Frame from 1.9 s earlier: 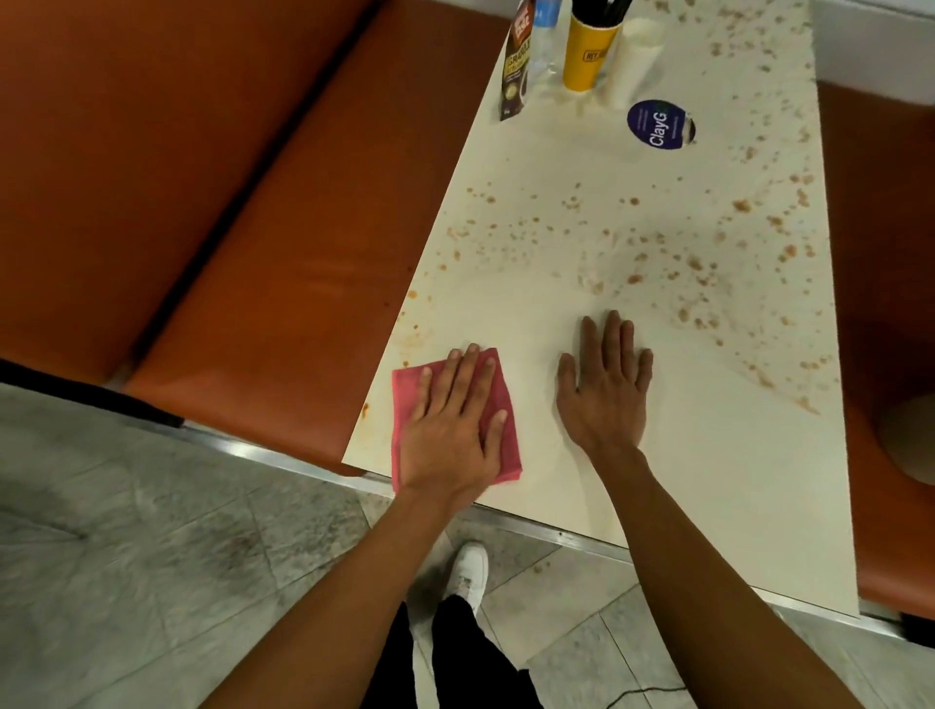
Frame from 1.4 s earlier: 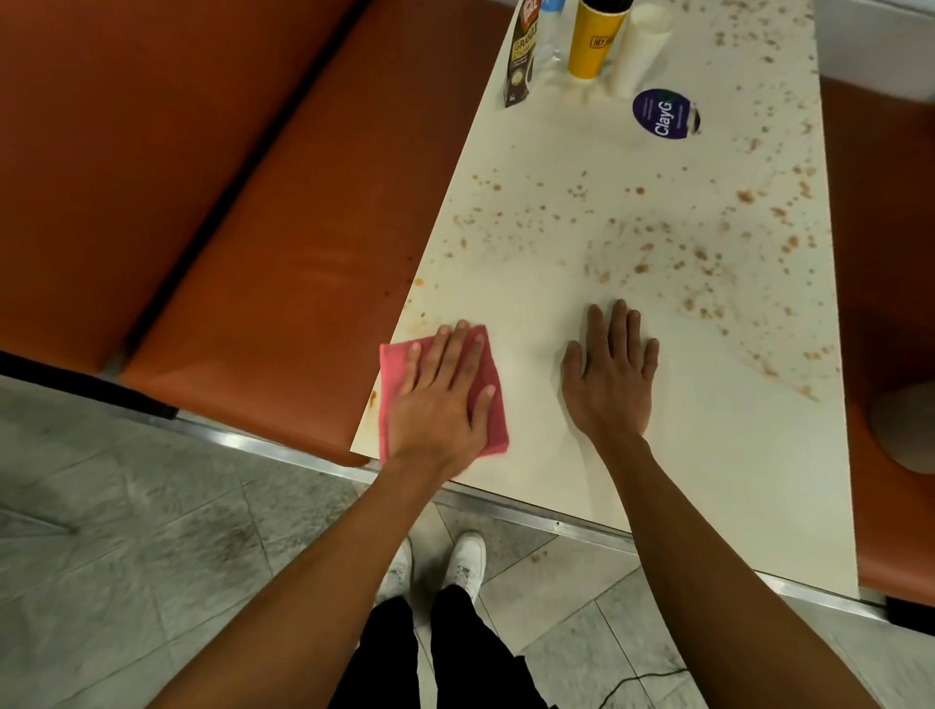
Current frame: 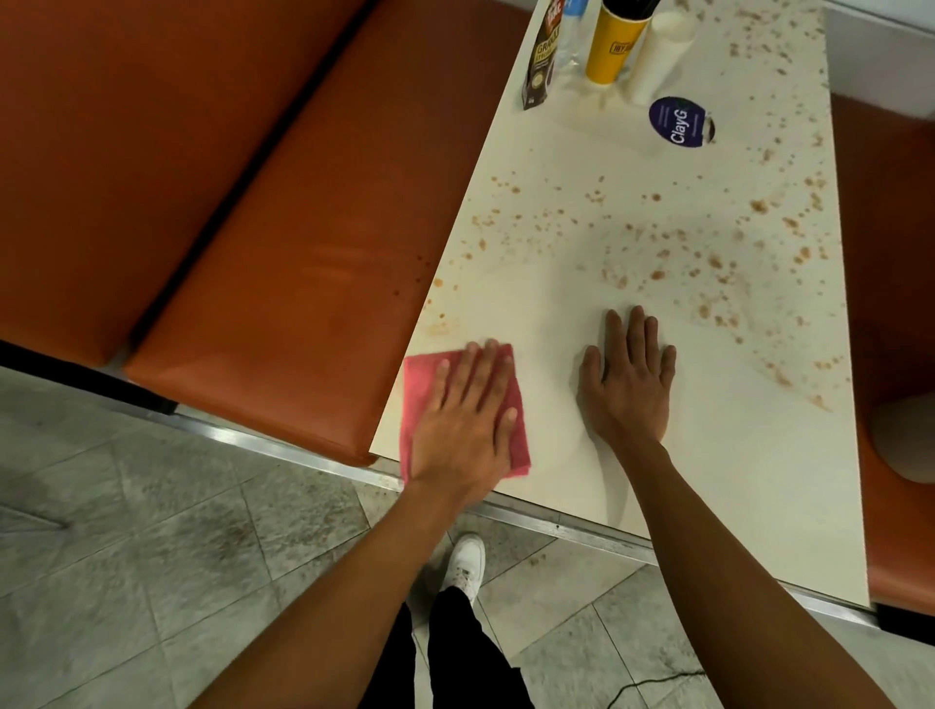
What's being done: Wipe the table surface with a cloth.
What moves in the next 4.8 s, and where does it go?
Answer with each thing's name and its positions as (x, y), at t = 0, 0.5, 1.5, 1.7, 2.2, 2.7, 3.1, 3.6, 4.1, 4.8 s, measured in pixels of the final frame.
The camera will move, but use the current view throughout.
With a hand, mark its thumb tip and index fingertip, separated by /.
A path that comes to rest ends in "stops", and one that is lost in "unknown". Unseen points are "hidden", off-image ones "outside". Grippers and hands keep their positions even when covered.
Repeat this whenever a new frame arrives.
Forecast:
pink cloth: (463, 414) (458, 427) (430, 410) (430, 366) (440, 354) (444, 346) (451, 315) (465, 313) (469, 312) (457, 292)
left hand: (510, 406)/(497, 350) (501, 423)/(495, 369) (476, 385)/(416, 362) (473, 344)/(431, 312) (480, 345)/(443, 303) (487, 340)/(450, 298) (489, 310)/(454, 268) (503, 307)/(474, 265) (507, 312)/(488, 269) (485, 286)/(467, 243)

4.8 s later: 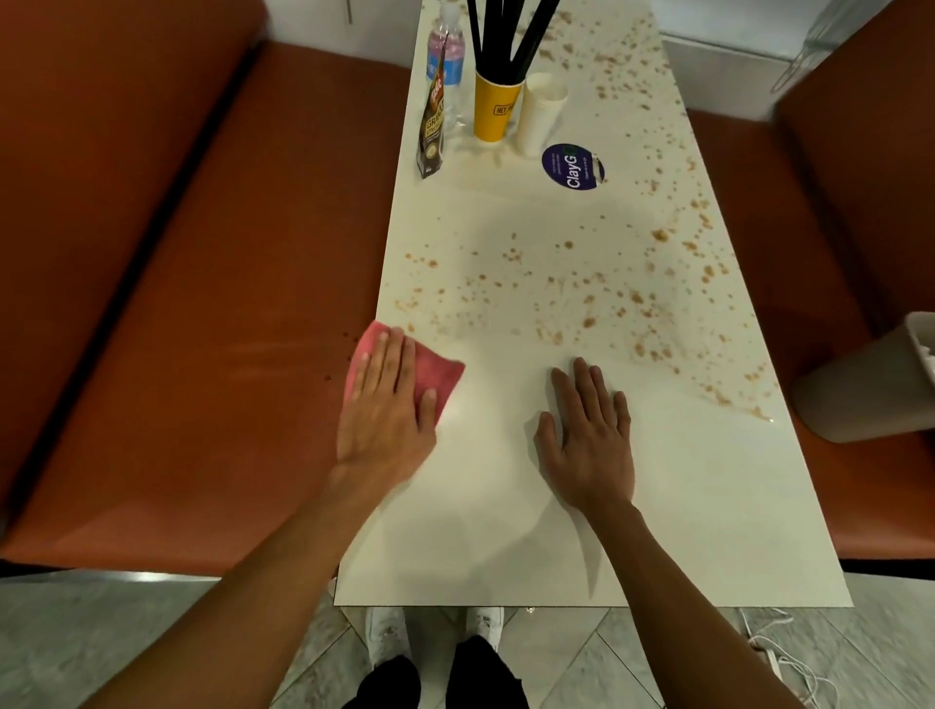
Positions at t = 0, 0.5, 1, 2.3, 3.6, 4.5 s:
pink cloth: (397, 392) (410, 388) (430, 431) (422, 370) (414, 357) (406, 342)
left hand: (426, 382)/(397, 337) (453, 369)/(411, 335) (475, 425)/(457, 375) (466, 349)/(427, 310) (449, 335)/(413, 299) (440, 321)/(408, 285)
right hand: (550, 415)/(564, 369) (550, 418)/(568, 371) (547, 415)/(553, 371) (538, 415)/(538, 368) (527, 398)/(536, 354) (527, 396)/(535, 353)

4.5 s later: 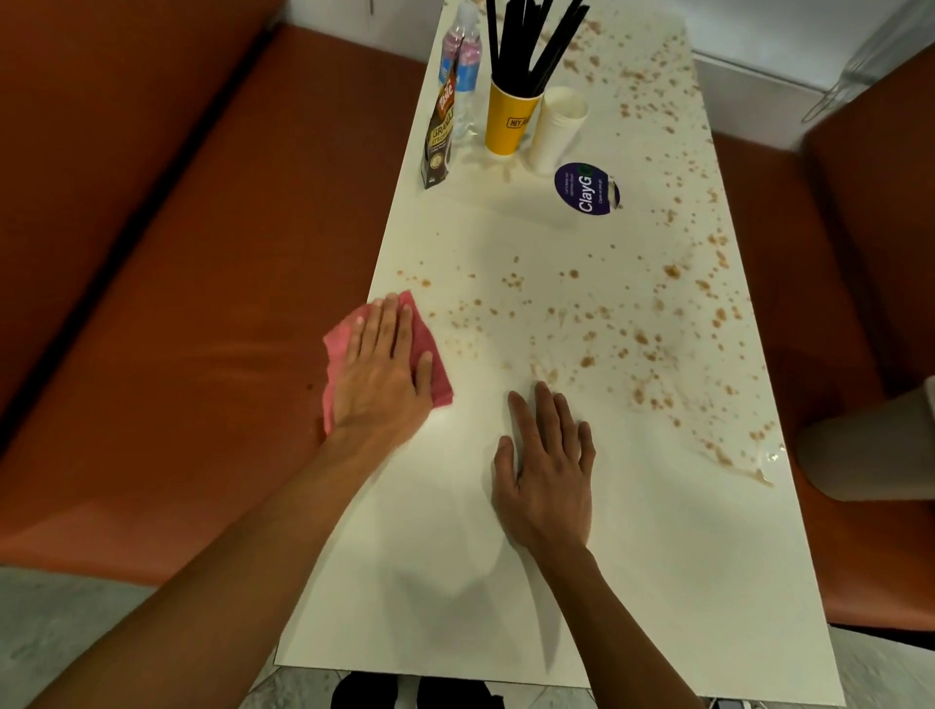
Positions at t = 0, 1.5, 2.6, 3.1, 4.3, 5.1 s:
pink cloth: (386, 367) (389, 377) (428, 399) (417, 406) (488, 405) (489, 382)
left hand: (424, 348)/(394, 305) (432, 363)/(409, 313) (478, 399)/(469, 349) (466, 405)/(458, 353) (532, 399)/(513, 349) (537, 376)/(517, 324)
right hand: (510, 439)/(524, 391) (523, 441)/(540, 392) (525, 442)/(541, 393) (557, 448)/(574, 402) (590, 458)/(605, 412) (591, 457)/(606, 411)

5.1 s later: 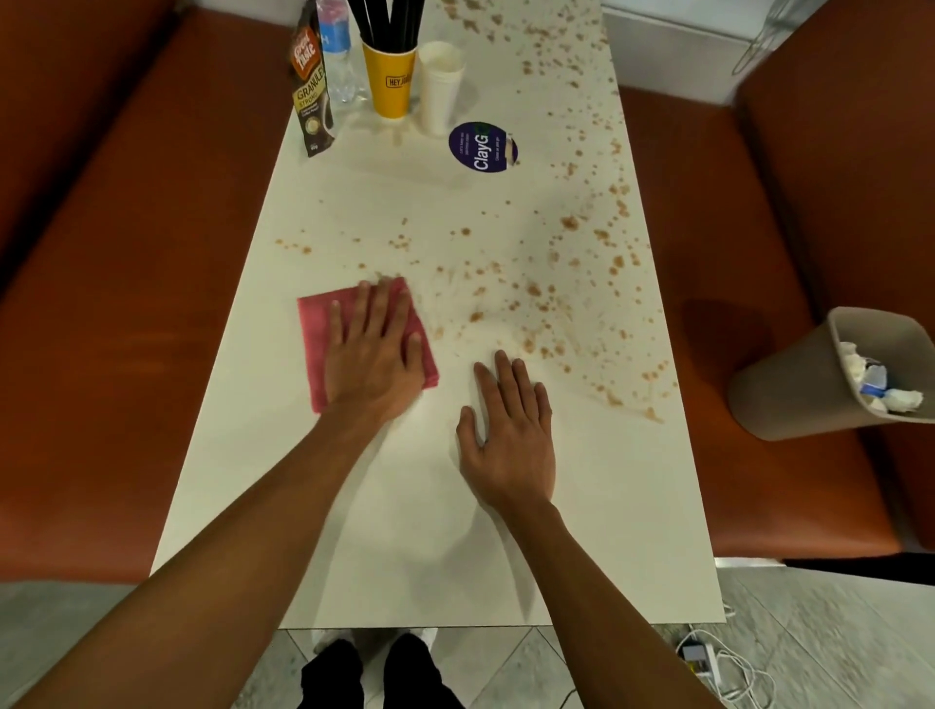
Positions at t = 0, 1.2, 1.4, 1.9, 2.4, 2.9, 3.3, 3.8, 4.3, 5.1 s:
pink cloth: (365, 344) (362, 364) (410, 377) (402, 389) (372, 381) (370, 354) (384, 361) (398, 355) (412, 346) (418, 361)
left hand: (412, 333)/(393, 283) (404, 354)/(387, 303) (454, 373)/(441, 323) (447, 391)/(439, 338) (415, 374)/(406, 324) (414, 347)/(403, 298) (427, 357)/(417, 309) (441, 349)/(431, 300) (457, 339)/(447, 291) (459, 361)/(455, 311)
right hand: (472, 409)/(489, 363) (508, 421)/(522, 375) (509, 425)/(523, 379) (508, 423)/(524, 378) (507, 424)/(522, 378) (506, 421)/(521, 376) (507, 421)/(523, 377) (510, 422)/(524, 378) (555, 437)/(570, 395) (551, 436)/(567, 395)

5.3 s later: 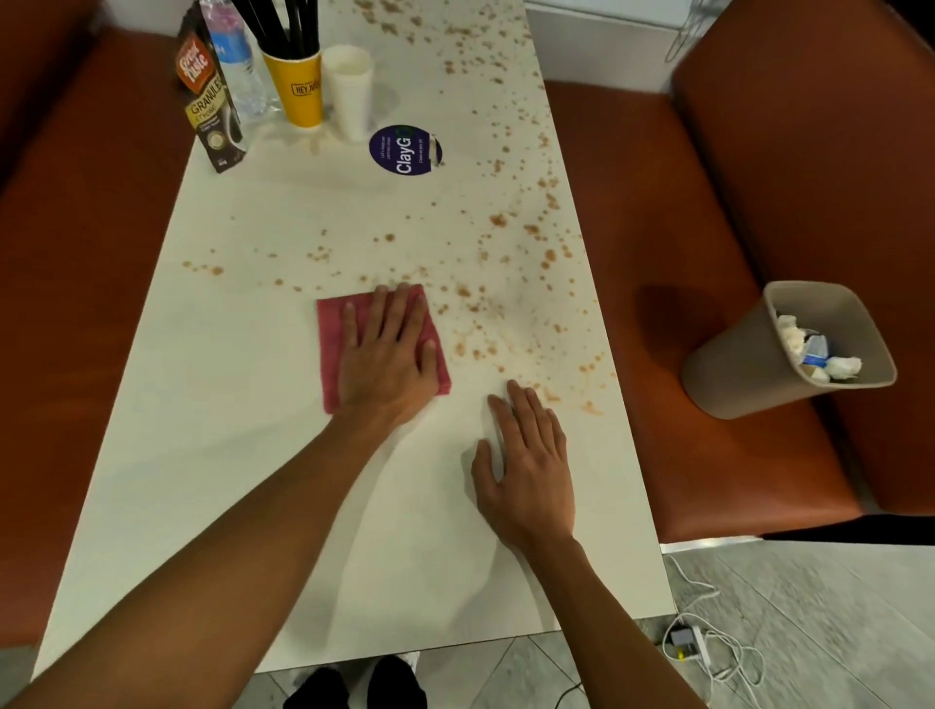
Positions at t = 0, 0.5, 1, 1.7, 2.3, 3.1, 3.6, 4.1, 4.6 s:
pink cloth: (380, 348) (399, 360) (346, 403) (397, 396) (391, 354) (401, 371) (395, 359) (409, 340) (426, 333)
left hand: (427, 340)/(410, 289) (442, 357)/(432, 306) (389, 396)/(380, 343) (438, 393)/(430, 342) (434, 344)/(416, 297) (441, 368)/(432, 319) (435, 351)/(419, 302) (453, 328)/(438, 281) (470, 324)/(453, 277)
right hand: (487, 440)/(501, 396) (486, 440)/(500, 396) (484, 439)/(498, 395) (569, 405)/(593, 367) (565, 405)/(590, 367) stops

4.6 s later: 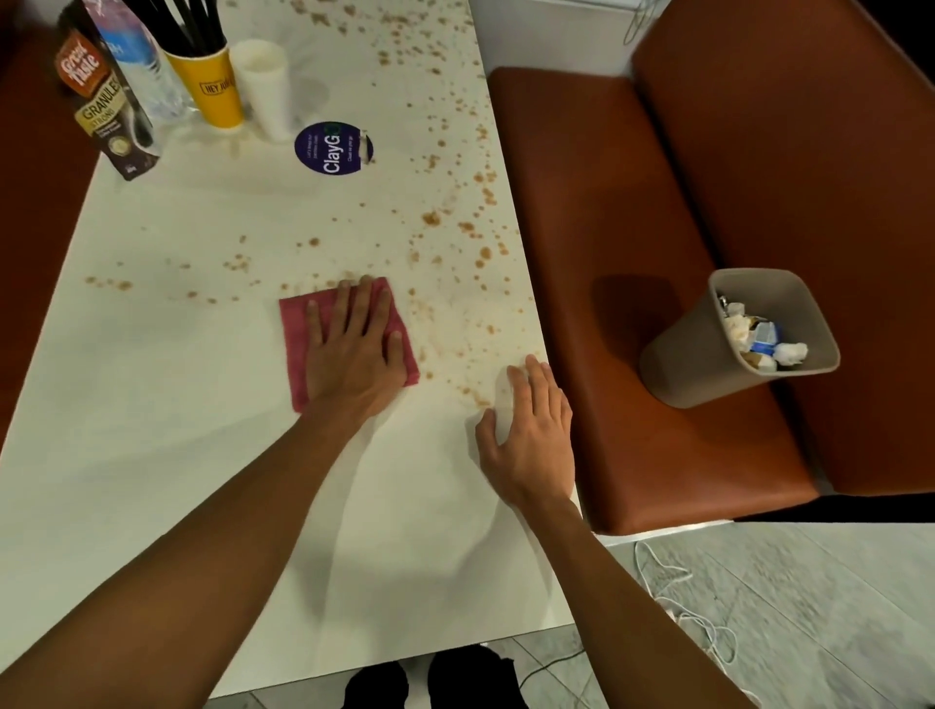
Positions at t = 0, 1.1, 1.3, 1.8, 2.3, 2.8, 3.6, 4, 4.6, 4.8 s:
pink cloth: (346, 342) (346, 391) (371, 352) (375, 353) (355, 375) (354, 380) (400, 426) (417, 428) (387, 427) (427, 399)
left hand: (391, 330)/(375, 282) (390, 387)/(384, 335) (415, 342)/(399, 293) (415, 351)/(406, 303) (398, 376)/(397, 328) (396, 377)/(392, 328) (445, 425)/(438, 370) (460, 426)/(453, 372) (430, 426)/(428, 372) (476, 398)/(462, 345)
right hand: (490, 405)/(516, 366) (489, 407)/(516, 368) (491, 408)/(517, 368) (491, 406)/(517, 368) (489, 405)/(515, 367) (490, 406)/(516, 366) (520, 434)/(543, 390) stops

